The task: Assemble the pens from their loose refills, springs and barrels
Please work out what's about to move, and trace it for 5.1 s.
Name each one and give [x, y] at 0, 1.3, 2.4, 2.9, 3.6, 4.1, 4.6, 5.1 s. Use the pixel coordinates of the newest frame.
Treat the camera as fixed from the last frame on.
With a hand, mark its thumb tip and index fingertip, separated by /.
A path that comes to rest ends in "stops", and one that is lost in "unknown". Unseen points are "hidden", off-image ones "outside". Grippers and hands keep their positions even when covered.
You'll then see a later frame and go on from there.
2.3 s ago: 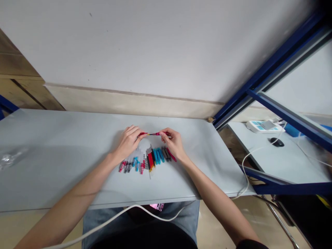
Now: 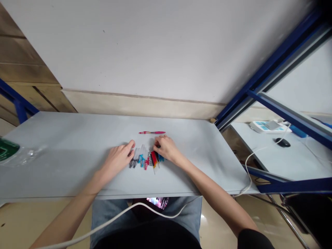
clear pen barrel with pink grip: hidden [150, 139] [148, 133] [147, 132] [150, 135] stops
black ink refill: [156, 152] [160, 133] [153, 133] hidden hidden hidden hidden hidden
left hand: [133, 150]/[134, 149] [154, 138]/[155, 139] [150, 135]/[152, 137] [147, 134]/[149, 135] [150, 137]/[151, 139] stops
right hand: [156, 146]/[156, 147] [167, 125]/[167, 128] [156, 133]/[157, 136] [152, 148]/[151, 150] [149, 155]/[150, 155] [150, 154]/[149, 154] [149, 154]/[148, 154] [150, 146]/[152, 146]

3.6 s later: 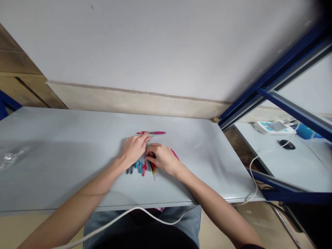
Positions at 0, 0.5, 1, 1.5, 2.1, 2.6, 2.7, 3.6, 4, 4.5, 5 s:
small metal spring: hidden hidden hidden [150, 149] [157, 138] [153, 140] hidden hidden hidden hidden hidden
pink pen upper barrel: [175, 154] [175, 154] [175, 154] hidden hidden hidden hidden [174, 153] [166, 135] [163, 136] [158, 138]
left hand: [149, 138]/[149, 140] [148, 138]/[149, 140] [148, 138]/[148, 139] [146, 138]/[148, 140] [149, 138]/[151, 141] [154, 143]/[152, 143] [154, 143]/[152, 145] [151, 141]/[153, 142] [153, 142]/[154, 145] [153, 142]/[156, 144] [152, 141]/[156, 136]
right hand: [148, 158]/[148, 158] [148, 157]/[148, 158] [147, 157]/[147, 157] [149, 150]/[151, 149] [159, 135]/[160, 134] [154, 140]/[156, 138] [153, 140]/[155, 140] [178, 161]/[170, 142] [172, 124]/[163, 137] [167, 130]/[164, 135] [161, 136]/[159, 137]

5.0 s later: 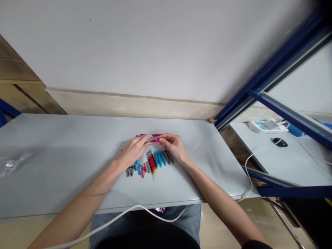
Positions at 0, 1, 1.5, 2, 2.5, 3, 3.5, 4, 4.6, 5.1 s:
gray pen upper barrel: [171, 156] [171, 156] [171, 156] [171, 156] [171, 156] [171, 156] [171, 156] [171, 156] [171, 156] [192, 146]
left hand: [151, 143]/[154, 139] [147, 144]/[158, 137] [151, 143]/[154, 141] [150, 144]/[155, 140] [151, 144]/[155, 142] [152, 144]/[153, 144] [154, 146]/[154, 146] [151, 144]/[154, 143] [151, 143]/[154, 141] [152, 145]/[154, 144]
right hand: [159, 139]/[158, 139] [158, 141]/[155, 140] [158, 141]/[156, 140] [158, 139]/[156, 139] [158, 139]/[155, 141] [158, 139]/[157, 144] [159, 137]/[162, 151] [156, 142]/[156, 144] [156, 141]/[156, 144] [191, 147]/[189, 142]

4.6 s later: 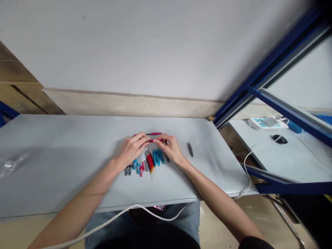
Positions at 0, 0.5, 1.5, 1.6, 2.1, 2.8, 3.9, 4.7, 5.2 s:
gray pen upper barrel: [190, 149] [190, 145] [168, 155] stops
left hand: [149, 142]/[152, 140] [150, 144]/[152, 143] [148, 139]/[150, 136] [147, 139]/[148, 137] [148, 139]/[149, 140] [147, 141]/[146, 140] [143, 138]/[145, 136] [140, 137]/[139, 139] [135, 138]/[137, 138]
right hand: [153, 140]/[154, 143] [189, 146]/[188, 141] [159, 134]/[158, 136] [160, 134]/[159, 137] [162, 131]/[166, 141] [161, 132]/[163, 141] [162, 136]/[160, 136] stops

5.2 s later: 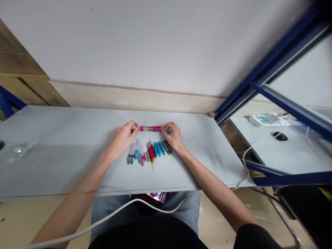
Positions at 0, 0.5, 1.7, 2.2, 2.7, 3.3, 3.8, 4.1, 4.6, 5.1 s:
clear pen barrel with gray grip: [129, 156] [129, 150] [148, 135] [147, 133] [146, 130] [145, 130] [145, 131] [149, 133] [149, 133] [148, 136]
black ink refill: [153, 149] [153, 149] [158, 129] [152, 131] hidden hidden hidden hidden hidden hidden
small metal spring: hidden hidden hidden hidden hidden [146, 158] [148, 143] [153, 132] [153, 133] hidden
left hand: [138, 129]/[139, 130] [132, 146]/[134, 141] [151, 135]/[155, 133] [150, 133]/[153, 132] [145, 131]/[147, 134] [144, 131]/[146, 133] [144, 132]/[148, 134] [146, 135]/[153, 134] [147, 135]/[151, 137] [153, 138]/[150, 142]
right hand: [164, 131]/[161, 130] [151, 143]/[153, 144] [165, 121]/[164, 125] [157, 126]/[156, 129] [150, 135]/[154, 135] [144, 162]/[147, 157] [149, 142]/[150, 144] [156, 130]/[153, 132] [153, 133]/[153, 134] [151, 133]/[157, 141]

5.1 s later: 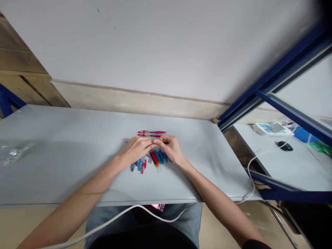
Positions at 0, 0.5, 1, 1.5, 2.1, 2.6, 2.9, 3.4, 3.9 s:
gray pen upper barrel: hidden [172, 154] [163, 132] [160, 136] [160, 135] [156, 138] [159, 138] [163, 137] [159, 136]
clear pen barrel with gray grip: [150, 142] [151, 140] [151, 139] [151, 138] [150, 138] [148, 140] [133, 140] [143, 139] [152, 138]
left hand: [155, 145]/[152, 148] [153, 141]/[155, 142] [152, 139]/[153, 140] [151, 138]/[152, 140] [151, 138]/[152, 139] [154, 142]/[156, 135] [157, 147]/[167, 132] [149, 139]/[162, 130] [154, 139]/[156, 136]
right hand: [154, 139]/[160, 148] [175, 165]/[168, 143] [168, 124]/[162, 134] [164, 130]/[159, 134] [165, 130]/[160, 134] [158, 137]/[155, 136] [158, 138]/[157, 142] [160, 136]/[157, 135] [162, 133]/[160, 139]

